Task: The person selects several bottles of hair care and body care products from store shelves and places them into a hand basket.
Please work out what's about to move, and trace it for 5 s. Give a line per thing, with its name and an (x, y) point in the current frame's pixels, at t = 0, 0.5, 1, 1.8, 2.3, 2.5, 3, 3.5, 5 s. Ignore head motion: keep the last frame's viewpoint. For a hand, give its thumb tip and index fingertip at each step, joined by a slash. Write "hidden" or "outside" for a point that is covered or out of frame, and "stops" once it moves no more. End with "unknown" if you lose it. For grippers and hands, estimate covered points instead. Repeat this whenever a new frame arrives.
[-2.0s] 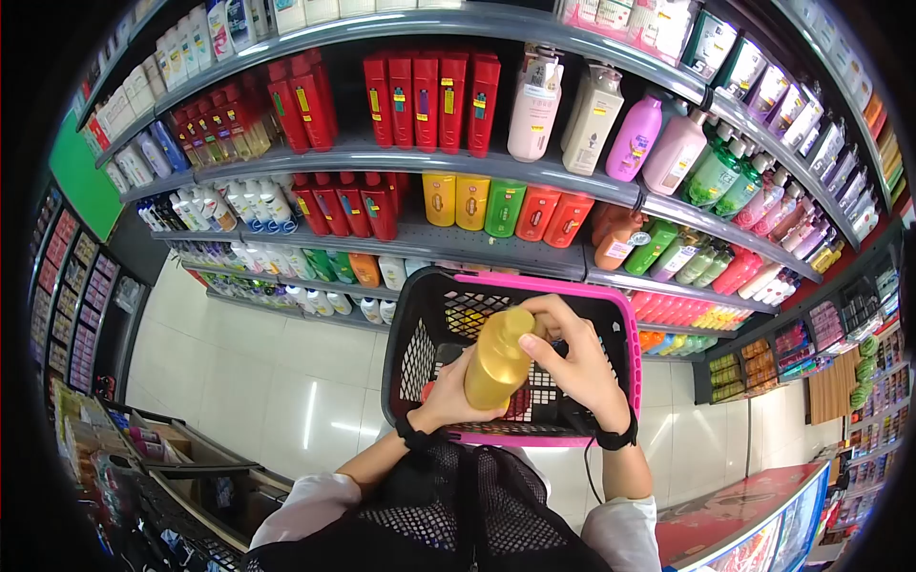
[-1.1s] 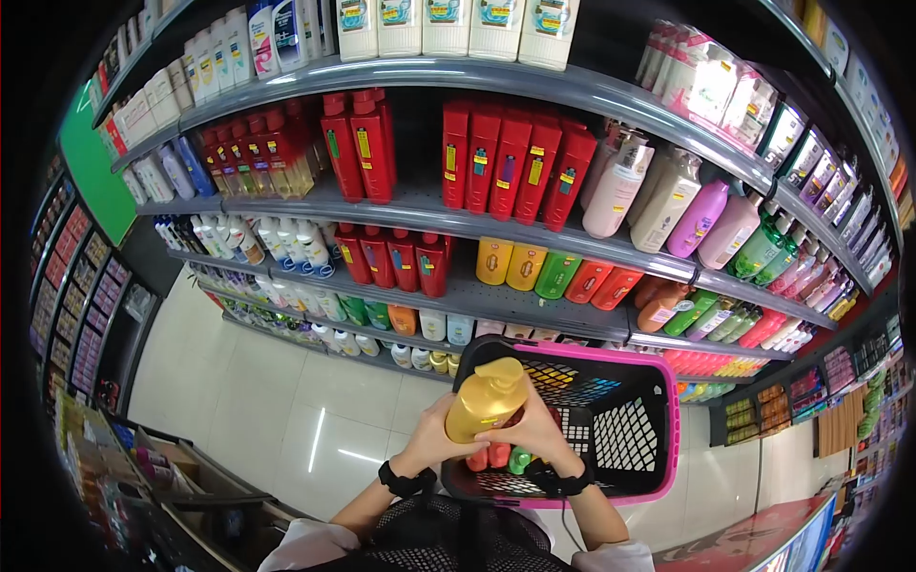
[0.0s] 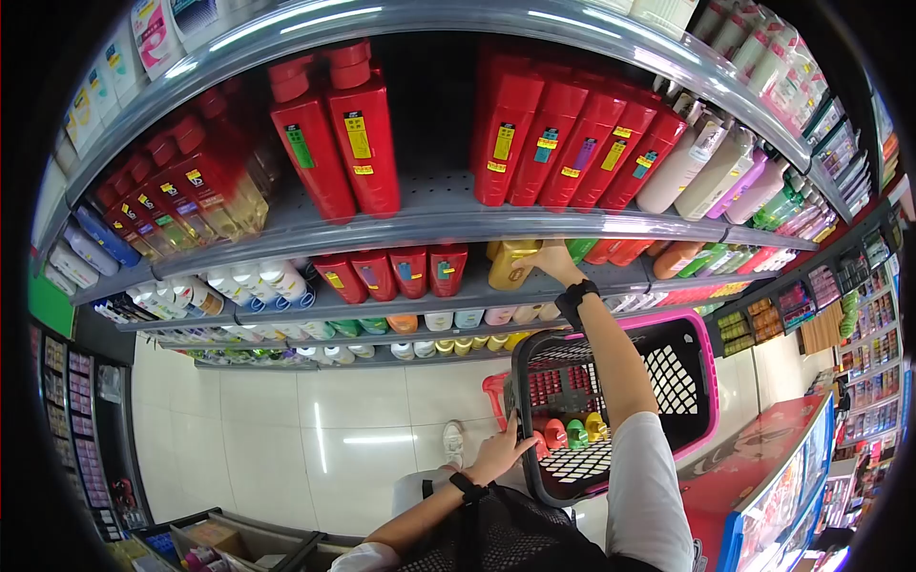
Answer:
yellow pump bottle: (597, 428) (597, 428) (597, 428) (600, 427) (700, 413) (701, 424) (666, 466) (640, 470) (553, 258)
left hand: (536, 437)/(511, 407) (538, 432)/(516, 400) (543, 427)/(520, 405) (548, 457)/(531, 443) (668, 448)/(670, 407) (703, 438)/(695, 396) (685, 484)/(668, 439) (646, 489)/(631, 448) (549, 454)/(520, 427)
right hand: (511, 263)/(529, 215) (519, 257)/(534, 217) (603, 323)/(607, 309) (606, 415)/(602, 409) (721, 415)/(723, 401) (740, 433)/(743, 418) (710, 458)/(712, 417) (673, 496)/(675, 457) (561, 256)/(572, 220)

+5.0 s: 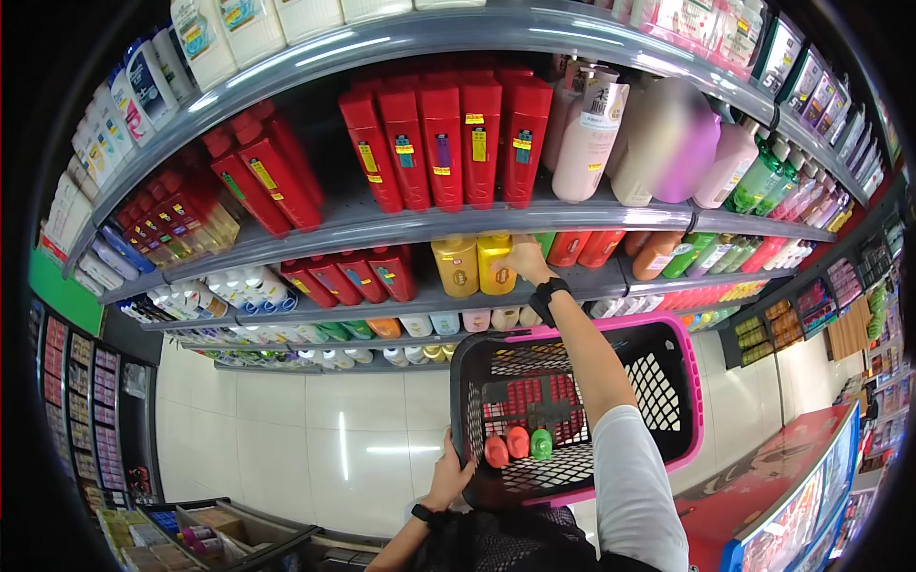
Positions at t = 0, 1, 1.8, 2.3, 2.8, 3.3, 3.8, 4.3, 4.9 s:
gold pump bottle: (455, 265) (455, 265) (462, 252) (461, 257) (463, 281) stops
green pump bottle: (541, 443) (541, 443) (541, 443) (541, 443) (538, 457) (533, 460) (541, 443) (574, 446) (567, 420)
left hand: (474, 455)/(446, 424) (444, 286)/(433, 256) (467, 246)/(453, 217) (461, 255)/(436, 217) (464, 483)/(435, 474) (476, 496)/(457, 494) (480, 501)/(457, 492) (600, 492)/(578, 440) (600, 463)/(572, 432)
right hand: (490, 260)/(503, 224) (514, 265)/(533, 227) (517, 259)/(527, 223) (537, 282)/(539, 241) (571, 447)/(550, 453) (554, 466)/(542, 465) (556, 454)/(552, 440) (615, 457)/(617, 444) (611, 447)/(592, 398)

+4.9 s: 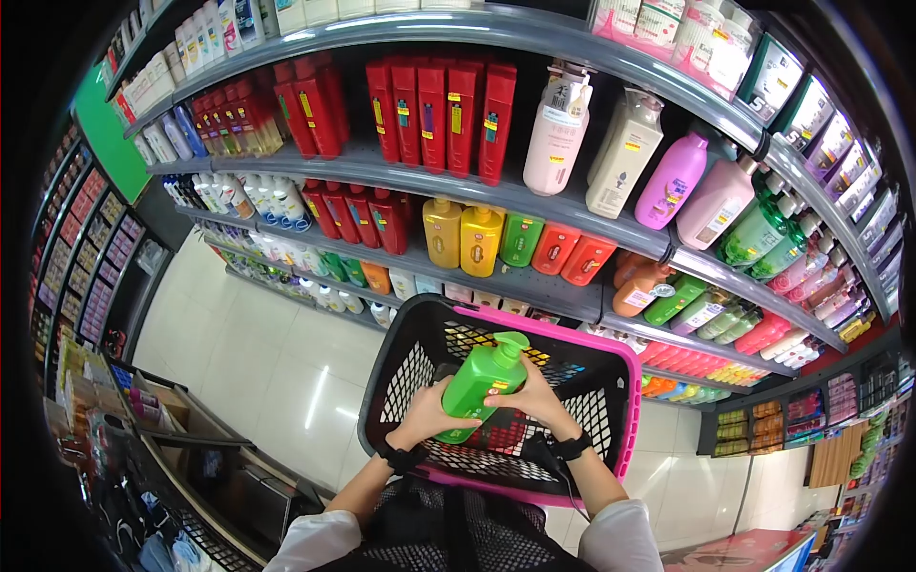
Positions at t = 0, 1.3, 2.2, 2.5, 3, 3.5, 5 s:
green pump bottle: (482, 386) (518, 247) stops
left hand: (478, 420)/(466, 379) (451, 213)/(442, 191) (452, 217)/(439, 188) (449, 216)/(434, 190) (449, 218)/(433, 195) (448, 217)/(433, 196) (382, 384)/(372, 358)
right hand: (486, 399)/(492, 349) (512, 237)/(524, 224) (517, 229)/(542, 221) (490, 226)/(505, 212) (476, 208)/(488, 199) (486, 210)/(488, 209) (501, 266)/(511, 250)

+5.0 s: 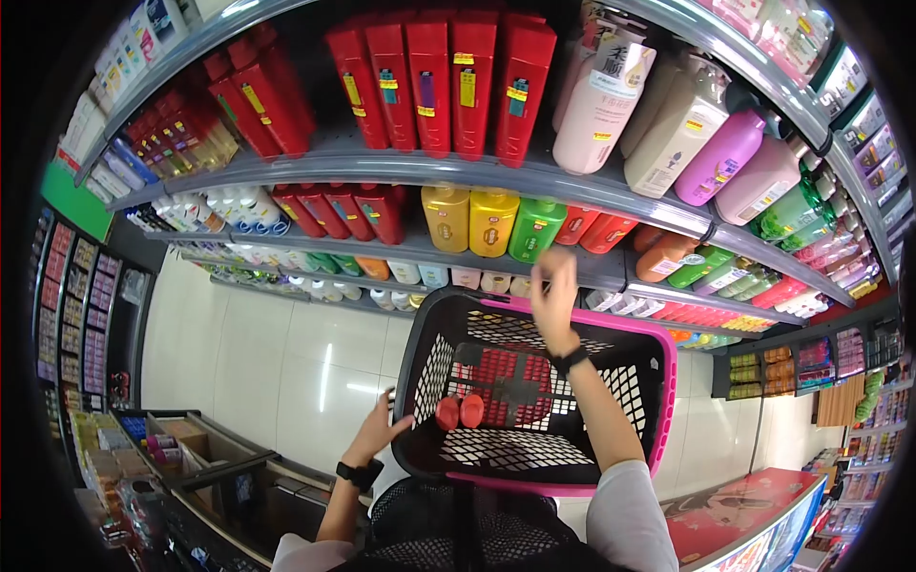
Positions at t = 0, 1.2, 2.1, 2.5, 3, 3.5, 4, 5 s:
orange-red pump bottle: (471, 410) (538, 407) (634, 446) (621, 441) (621, 412) (624, 271) (589, 242) (577, 236)
left hand: (413, 415)/(393, 384) (436, 435)/(414, 407) (615, 472)/(604, 432) (605, 465)/(587, 426) (585, 449)/(576, 416) unknown
right hand: (532, 270)/(543, 252) (532, 405)/(538, 388) (629, 464)/(650, 424) (609, 459)/(642, 416) (601, 412)/(639, 370) (595, 266)/(647, 250) (566, 234)/(622, 229) (564, 231)/(608, 220)

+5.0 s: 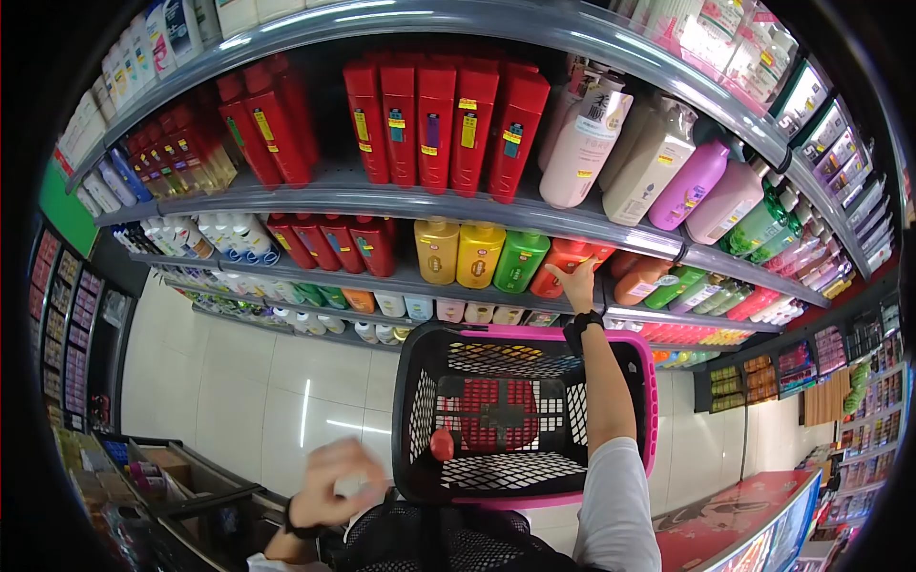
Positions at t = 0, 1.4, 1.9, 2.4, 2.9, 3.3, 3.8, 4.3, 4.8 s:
orange-red pump bottle: (442, 443) (442, 443) (458, 432) (543, 451) (628, 464) (628, 449) (644, 432) (666, 328) (631, 277)
left hand: (383, 485)/(378, 473) (409, 435)/(388, 402) (409, 438)/(388, 402) (484, 458)/(463, 402) (602, 492)/(596, 447) (613, 480)/(596, 440) (604, 455)/(612, 420) (417, 476)/(391, 457) (409, 482)/(394, 472)
right hand: (548, 262)/(588, 250) (443, 446)/(433, 440) (464, 430)/(460, 421) (541, 454)/(543, 434) (649, 410)/(658, 392) (639, 439)/(656, 397) (640, 425)/(647, 402) (638, 325)/(679, 310) (608, 272)/(648, 263)

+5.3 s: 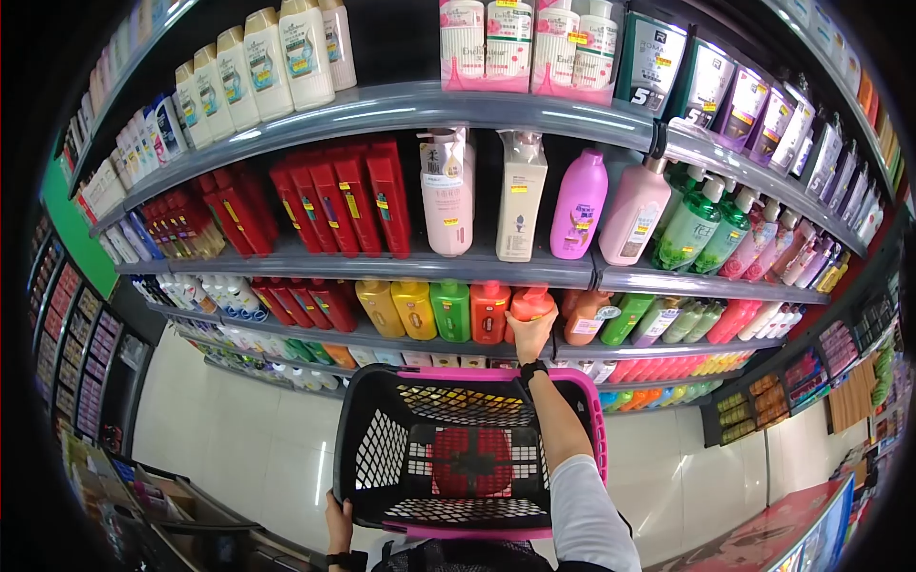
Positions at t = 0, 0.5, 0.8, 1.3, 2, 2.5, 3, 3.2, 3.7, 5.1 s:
black and pink shopping basket: (468, 452) (468, 452) (468, 452) (468, 452) (468, 452) (468, 452) (473, 449) (474, 446) (476, 444) (469, 471)
left hand: (347, 498)/(336, 485) (347, 499)/(337, 487) (345, 499)/(335, 488) (345, 499)/(335, 487) (346, 499)/(336, 488) (345, 499)/(337, 488) (354, 503)/(354, 490) (359, 499)/(353, 480) (353, 467)/(348, 448) (336, 502)/(327, 482)
right hand: (507, 310)/(552, 297) (507, 313)/(548, 299) (505, 315)/(549, 298) (507, 317)/(547, 298) (516, 322)/(549, 302) (520, 333)/(545, 315) (563, 448)/(575, 418) (585, 486)/(612, 459) (586, 498)/(604, 484) (573, 538)/(602, 519)

